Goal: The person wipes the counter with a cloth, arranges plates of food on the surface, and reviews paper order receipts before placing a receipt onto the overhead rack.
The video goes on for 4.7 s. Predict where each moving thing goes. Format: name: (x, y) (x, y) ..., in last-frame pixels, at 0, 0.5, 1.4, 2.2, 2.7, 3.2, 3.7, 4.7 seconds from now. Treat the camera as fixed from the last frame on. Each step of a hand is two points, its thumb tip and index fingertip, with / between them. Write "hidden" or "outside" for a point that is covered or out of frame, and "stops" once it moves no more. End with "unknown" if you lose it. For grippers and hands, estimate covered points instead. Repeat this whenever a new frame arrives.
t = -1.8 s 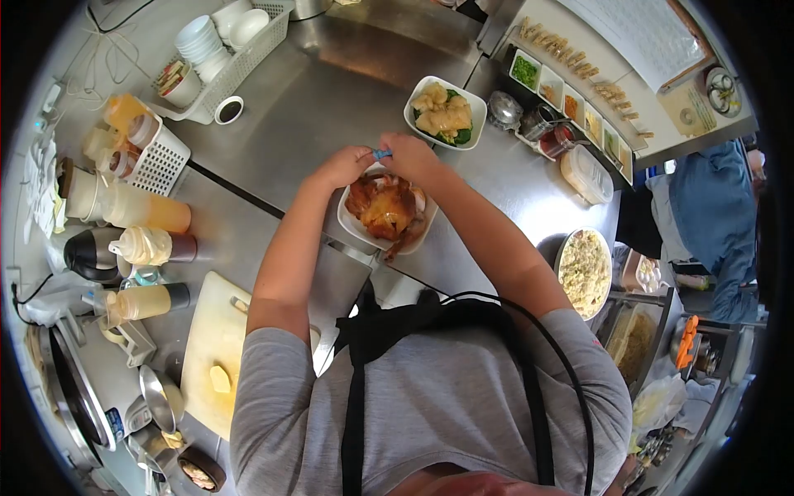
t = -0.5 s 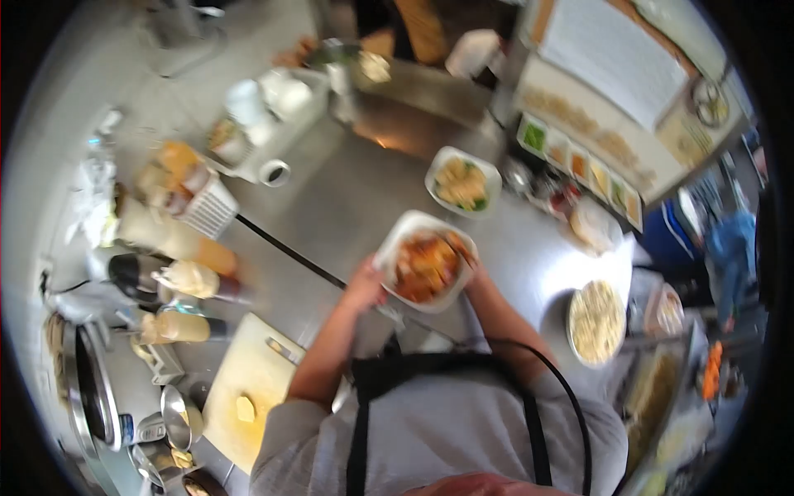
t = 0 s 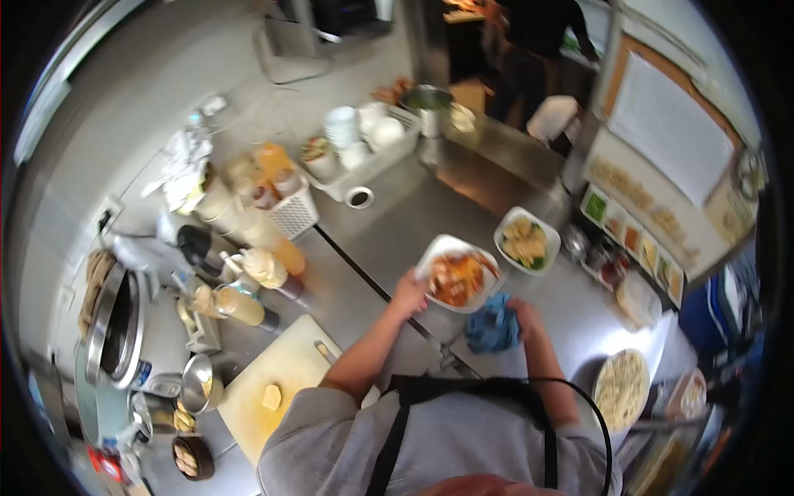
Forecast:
white dish of roast chicken: (457, 275) (443, 225) (444, 180) stops
white dish of battered food and greens: (526, 241) (526, 240) (495, 200) stops
large white bowl of fried rice: (620, 389) (620, 389) (620, 389) (620, 389) (606, 383) (538, 305) (441, 245) (446, 240)
blue cloth: (493, 325) (515, 312) (498, 280) (595, 458) (616, 419) (592, 357) (555, 287) (550, 274)
left hand: (424, 280)/(426, 272) (429, 247)/(423, 242) (445, 202)/(434, 207) (593, 348)/(593, 344) (584, 354)/(583, 354) (490, 299)/(494, 297) (403, 251)/(406, 250) (403, 248)/(406, 245)
right hand: (509, 301)/(500, 302) (539, 267)/(536, 264) (506, 228)/(522, 222) (604, 457)/(606, 452) (632, 405)/(630, 396) (540, 306)/(522, 299) (561, 268)/(560, 266) (552, 280)/(553, 277)

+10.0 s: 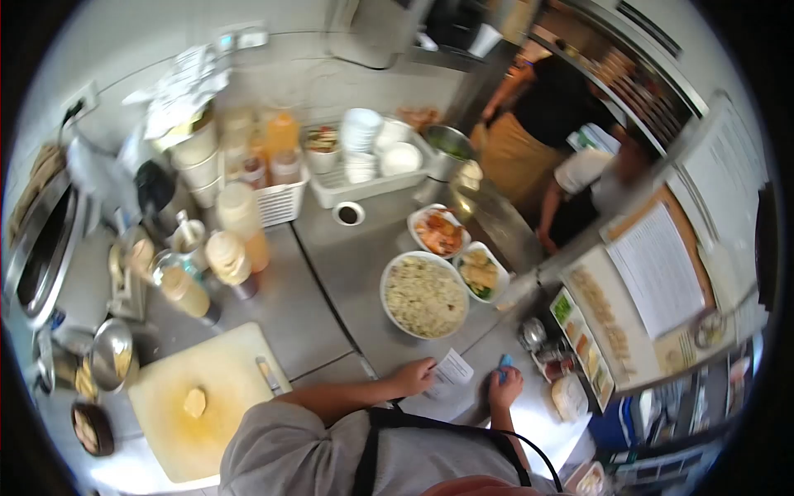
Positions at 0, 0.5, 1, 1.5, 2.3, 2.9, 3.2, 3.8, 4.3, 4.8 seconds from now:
large white bowl of fried rice: (424, 295) (424, 295) (424, 295) (424, 295) (424, 295) (424, 295) (423, 290) (403, 272) stops
blue cloth: (505, 367) (506, 366) (503, 389) (503, 397) stops
printed paper receipt: (449, 372) (450, 372) (444, 372) (442, 369) (439, 363) (436, 355) (416, 322) (389, 293) (393, 298) (421, 334)
wooden clothespin: (511, 274) (511, 274) (511, 274) (511, 274) (507, 294) (506, 325) (505, 341) stops
left hand: (432, 374)/(432, 370) (429, 373)/(429, 370) (423, 372)/(428, 368) (422, 372)/(428, 366) (423, 371)/(432, 362) (422, 366)/(430, 354) (406, 341)/(412, 327) (383, 311)/(383, 291) (387, 317)/(392, 306) (415, 278)/(415, 275)
right hand: (495, 374)/(503, 370) (494, 375)/(502, 370) (493, 396)/(501, 393) (503, 323)/(518, 318) (502, 299)/(512, 293) (486, 327)/(489, 323) (454, 317)/(440, 320) (463, 291)/(445, 295) (463, 292)/(452, 296) (428, 337)/(424, 333)

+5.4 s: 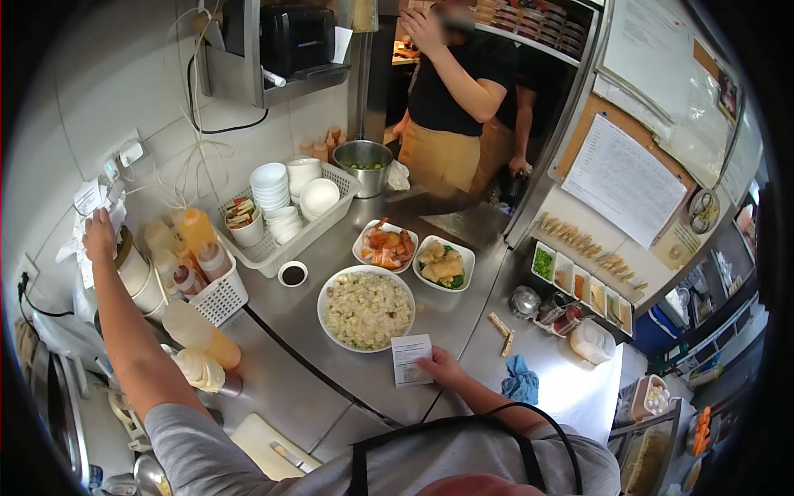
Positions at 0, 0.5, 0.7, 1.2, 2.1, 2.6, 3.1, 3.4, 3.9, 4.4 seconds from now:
printed paper receipt: (412, 360) (409, 360) (410, 360) (410, 361) (412, 362) (416, 358) (446, 363) (442, 356) (438, 349) (432, 352)
printed paper receipt: (89, 198) (91, 198) (91, 198) (90, 201) outside outside outside stops
left hand: (101, 210)/(92, 212) (93, 221)/(79, 224) (90, 219)/(75, 220) (89, 221)/(79, 226) outside unknown
right hand: (417, 360)/(413, 356) (415, 362)/(411, 356) (417, 362)/(412, 356) (415, 362)/(412, 358) (419, 363)/(414, 358) (420, 360)/(415, 355) (449, 360)/(447, 352) (449, 357)/(453, 347) (452, 346)/(453, 337) (447, 352)/(449, 344)

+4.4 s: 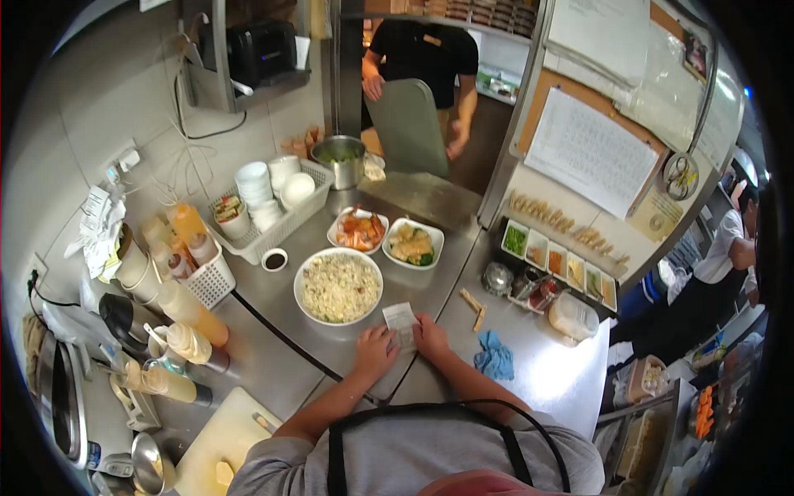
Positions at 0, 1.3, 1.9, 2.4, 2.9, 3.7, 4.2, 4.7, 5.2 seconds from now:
right hand: (415, 325)/(418, 319) (360, 388)/(349, 361) (370, 382)/(360, 357) (412, 350)/(416, 329) stops

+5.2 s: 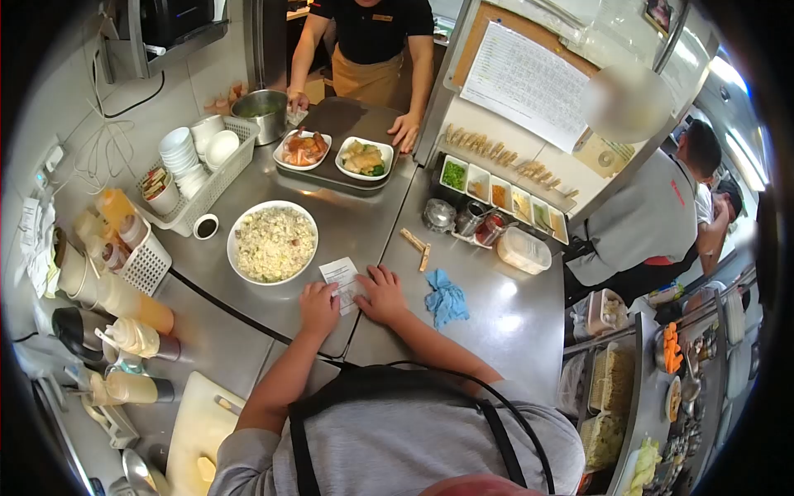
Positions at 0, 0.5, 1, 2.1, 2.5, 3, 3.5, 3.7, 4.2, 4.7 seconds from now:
left hand: (338, 299)/(337, 287) (337, 299)/(336, 287) (298, 284)/(283, 283) (326, 283)/(314, 271) (334, 292)/(319, 274) (335, 297)/(323, 279) (335, 296)/(320, 277) (335, 295)/(319, 274) (336, 297)/(323, 275) (336, 296)/(325, 276)

